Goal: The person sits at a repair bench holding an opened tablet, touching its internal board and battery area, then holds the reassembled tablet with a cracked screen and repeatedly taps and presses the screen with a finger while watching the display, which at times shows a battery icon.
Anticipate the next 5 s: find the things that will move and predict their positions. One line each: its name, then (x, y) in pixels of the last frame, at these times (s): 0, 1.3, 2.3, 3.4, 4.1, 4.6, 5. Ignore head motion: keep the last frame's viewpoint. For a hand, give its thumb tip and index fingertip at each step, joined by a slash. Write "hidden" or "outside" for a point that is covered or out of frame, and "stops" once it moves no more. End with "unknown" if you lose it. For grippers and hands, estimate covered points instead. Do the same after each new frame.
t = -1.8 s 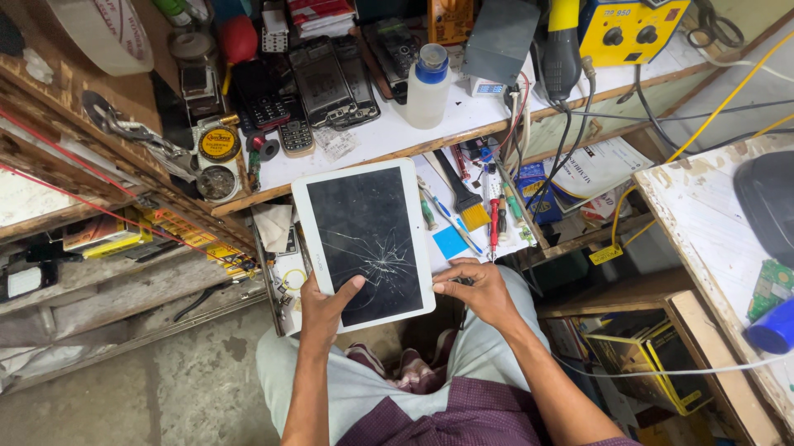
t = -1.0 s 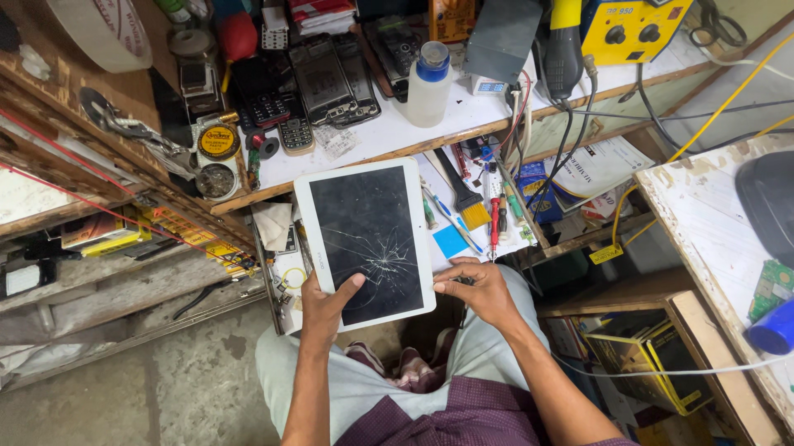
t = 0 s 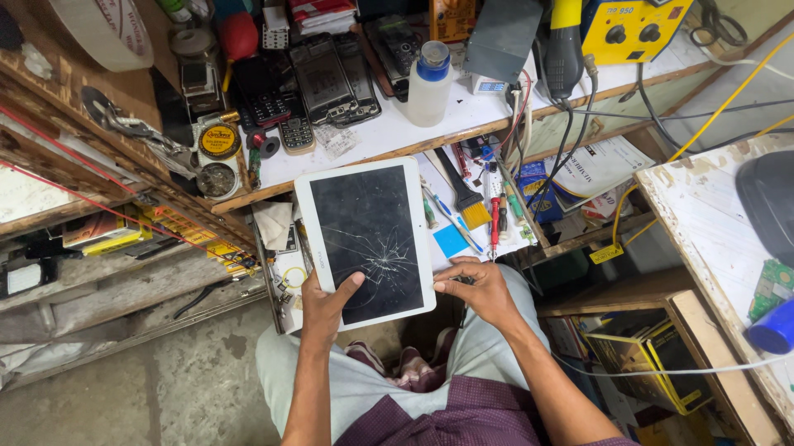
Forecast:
left hand: (360, 275)/(351, 258) (339, 278)/(344, 265) (335, 279)/(342, 264) (323, 277)/(338, 271) stops

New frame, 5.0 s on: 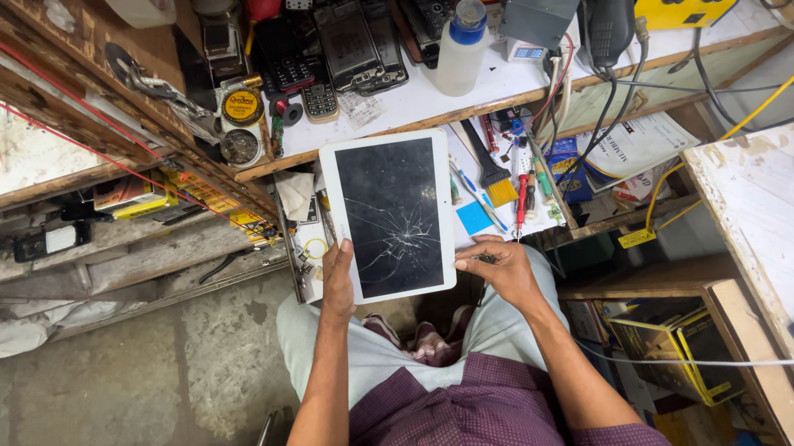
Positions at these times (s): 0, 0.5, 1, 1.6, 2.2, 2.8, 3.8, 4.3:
white tablet with cracked screen: (390, 216) (391, 219) (392, 219) (392, 220) (389, 228) (387, 256) (402, 309) (399, 301)
charging plug with red and black wires: (483, 258) (484, 261) (485, 262) (485, 262) (481, 270) (477, 296) (489, 347) (490, 342)
left hand: (345, 242)/(359, 234) (347, 245)/(360, 242) (348, 244)/(361, 242) (351, 246)/(362, 235) (367, 260)/(365, 252) (361, 289)/(360, 274) (377, 344)/(375, 328) (377, 336)/(374, 313)
right hand: (459, 266)/(459, 258) (461, 268)/(462, 260) (462, 270)/(463, 261) (462, 270)/(463, 262) (459, 277)/(459, 270) (453, 301)/(453, 292) (466, 351)/(467, 342) (466, 346)/(465, 339)

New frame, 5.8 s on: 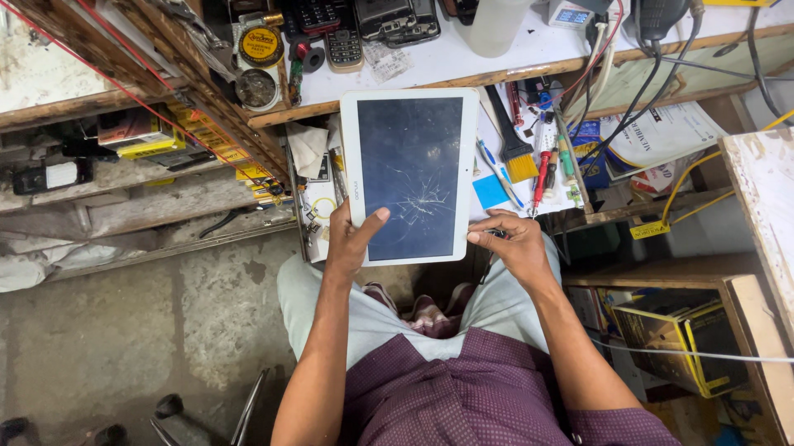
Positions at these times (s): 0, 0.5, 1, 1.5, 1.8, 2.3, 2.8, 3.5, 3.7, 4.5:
left hand: (384, 212)/(381, 205) (345, 199)/(370, 192) (343, 197)/(369, 192) (344, 198)/(369, 189) (344, 199)/(369, 189) (344, 197)/(368, 189) stops
right hand: (472, 237)/(472, 230) (469, 236)/(470, 230) (471, 236)/(470, 230) (476, 233)/(472, 225) (480, 230)/(473, 224) (479, 228)/(471, 222) (479, 226)/(472, 220) (515, 224)/(505, 216) (520, 264)/(491, 261) (416, 319)/(417, 312)

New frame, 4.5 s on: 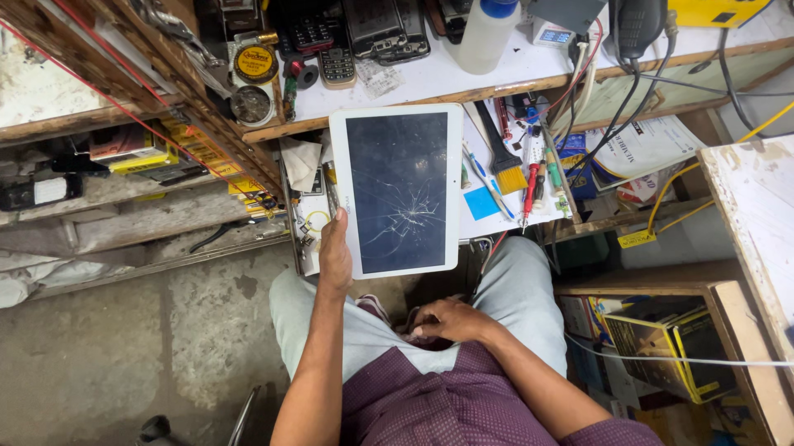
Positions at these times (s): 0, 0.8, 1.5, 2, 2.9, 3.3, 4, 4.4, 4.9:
charging plug with red and black wires: (488, 258) (488, 258) (488, 258) (487, 253) (487, 243) (488, 239) (489, 243) stops
right hand: (415, 333)/(415, 326) (415, 327)/(415, 318) (420, 329)/(418, 318) (476, 252)/(476, 246) (464, 242)/(460, 233) (464, 239)/(460, 230) (462, 243)/(460, 236) stops

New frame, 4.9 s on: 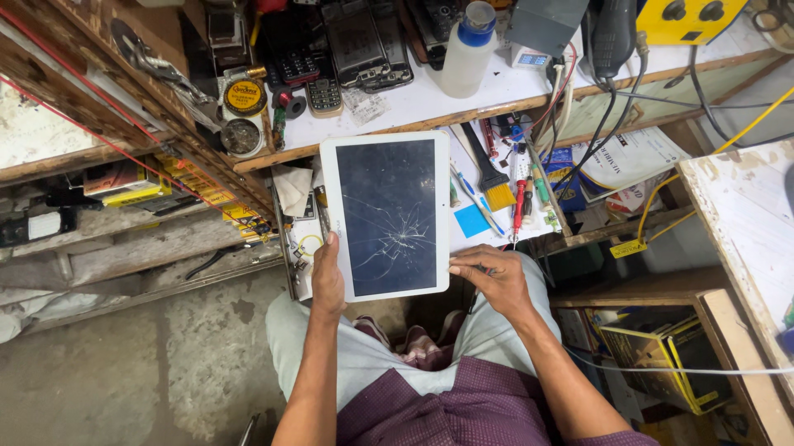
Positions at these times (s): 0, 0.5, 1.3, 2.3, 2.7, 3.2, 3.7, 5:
charging plug with red and black wires: (481, 270) (480, 269) (476, 265) (457, 262) (455, 262) hidden hidden (458, 268)

